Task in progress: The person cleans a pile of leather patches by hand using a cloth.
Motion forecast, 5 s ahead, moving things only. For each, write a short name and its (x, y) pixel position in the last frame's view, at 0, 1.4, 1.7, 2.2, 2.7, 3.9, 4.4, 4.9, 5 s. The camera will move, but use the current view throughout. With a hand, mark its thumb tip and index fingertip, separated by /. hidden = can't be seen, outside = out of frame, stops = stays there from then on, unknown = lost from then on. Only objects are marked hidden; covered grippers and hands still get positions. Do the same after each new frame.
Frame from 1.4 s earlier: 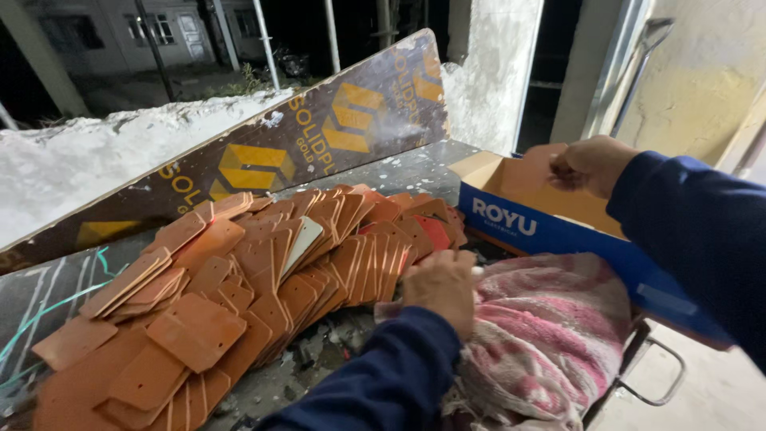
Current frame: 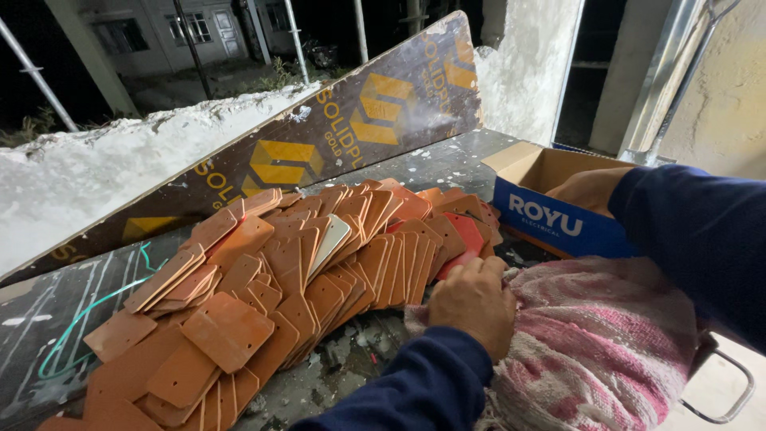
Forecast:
pink and white striped cloth: (586, 347) (571, 343) (577, 346) (578, 346) (575, 344) (578, 324) (612, 315) (635, 322) (642, 328)
orange-brown leather patch: hidden hidden hidden hidden hidden (313, 214) (425, 289) (466, 330) (463, 340)
left hand: (510, 288)/(498, 278) (325, 268)/(281, 264) (328, 275)/(289, 257) (316, 262)/(284, 247) (303, 263)/(276, 231) (328, 214)/(301, 166) (392, 262)/(414, 266) (432, 299)/(458, 302) (432, 298)/(466, 299)
right hand: (565, 206)/(567, 204) (432, 330)/(438, 316) (438, 327)/(444, 320) (439, 321)/(447, 317) (437, 321)/(444, 317) (441, 314)/(448, 310) (481, 244)/(476, 231) (488, 303)/(475, 292) (483, 312)/(471, 299)

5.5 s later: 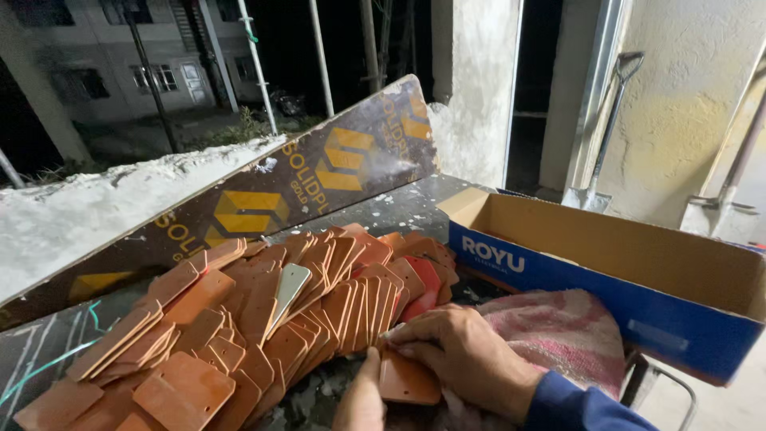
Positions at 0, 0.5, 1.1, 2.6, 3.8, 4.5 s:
pink and white striped cloth: (533, 341) (514, 334) (516, 352) (520, 396) (522, 379) (506, 373)
orange-brown leather patch: (408, 375) (392, 367) (392, 382) (350, 383) (359, 375) (389, 335)
left hand: (364, 349)/(390, 343) (337, 343)/(370, 341) (317, 341)/(370, 331) (286, 331)/(370, 334) (260, 340)/(358, 322) (376, 288)/(390, 300)
right hand: (399, 353)/(387, 341) (387, 351)/(376, 340) (381, 347)/(376, 331) (346, 391)/(331, 371) (380, 359)/(370, 341) (397, 347)/(385, 302)

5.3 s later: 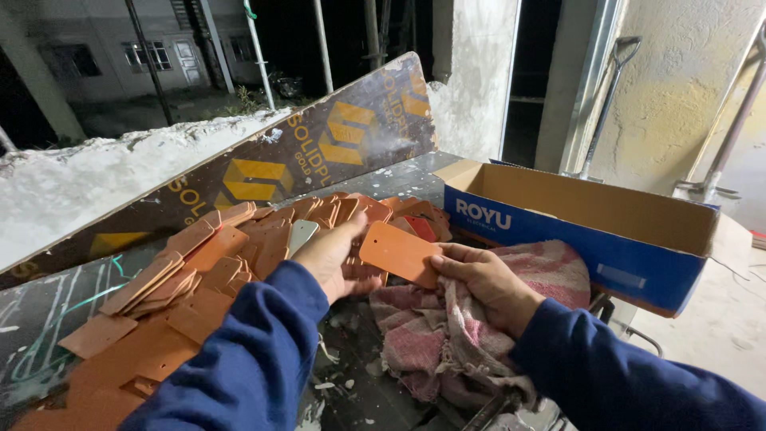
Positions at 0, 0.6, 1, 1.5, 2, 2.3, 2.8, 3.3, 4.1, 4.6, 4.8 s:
pink and white striped cloth: (473, 323) (470, 333) (470, 332) (481, 337) (474, 326) (480, 330) (491, 293) (484, 314) (495, 298) (501, 299) (481, 321)
orange-brown leather patch: (401, 254) (387, 268) (396, 271) (404, 282) (391, 260) (396, 280) (388, 285) (394, 281) (376, 239) (385, 257) (389, 265)
left hand: (362, 221)/(374, 236) (357, 235)/(408, 258) (376, 234)/(407, 242) (380, 242)/(420, 254) (371, 233)/(408, 238) (378, 252)/(405, 247) (372, 261)/(406, 254) (377, 258)/(410, 249) (353, 222)/(382, 211) (355, 241)/(387, 243) (360, 240)/(394, 229)
right hand: (438, 253)/(420, 250) (411, 272)/(412, 267) (419, 256)/(424, 248) (423, 255)/(427, 250) (440, 222)/(434, 223) (403, 261)/(398, 256) (393, 268)/(388, 259) (396, 262)/(392, 252) (391, 253)/(386, 239) (375, 265)/(366, 251) (401, 237)/(394, 226)

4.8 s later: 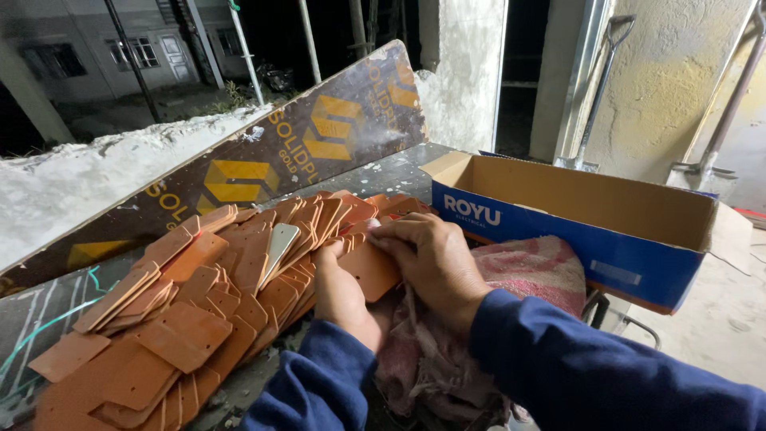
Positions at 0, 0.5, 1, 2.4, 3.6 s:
pink and white striped cloth: (467, 329) (494, 298) (493, 299) (477, 295) (456, 323)
orange-brown leather patch: (370, 268) (357, 252) (360, 276) hidden (346, 264)
left hand: (337, 242)/(374, 230) (323, 238)/(369, 233) (346, 243)/(382, 245) (352, 321)/(350, 266) (353, 266)/(338, 261)
right hand: (378, 240)/(371, 228) (363, 296)/(352, 280) (373, 299)/(359, 247) (376, 329)/(342, 318) (371, 265)/(366, 248)

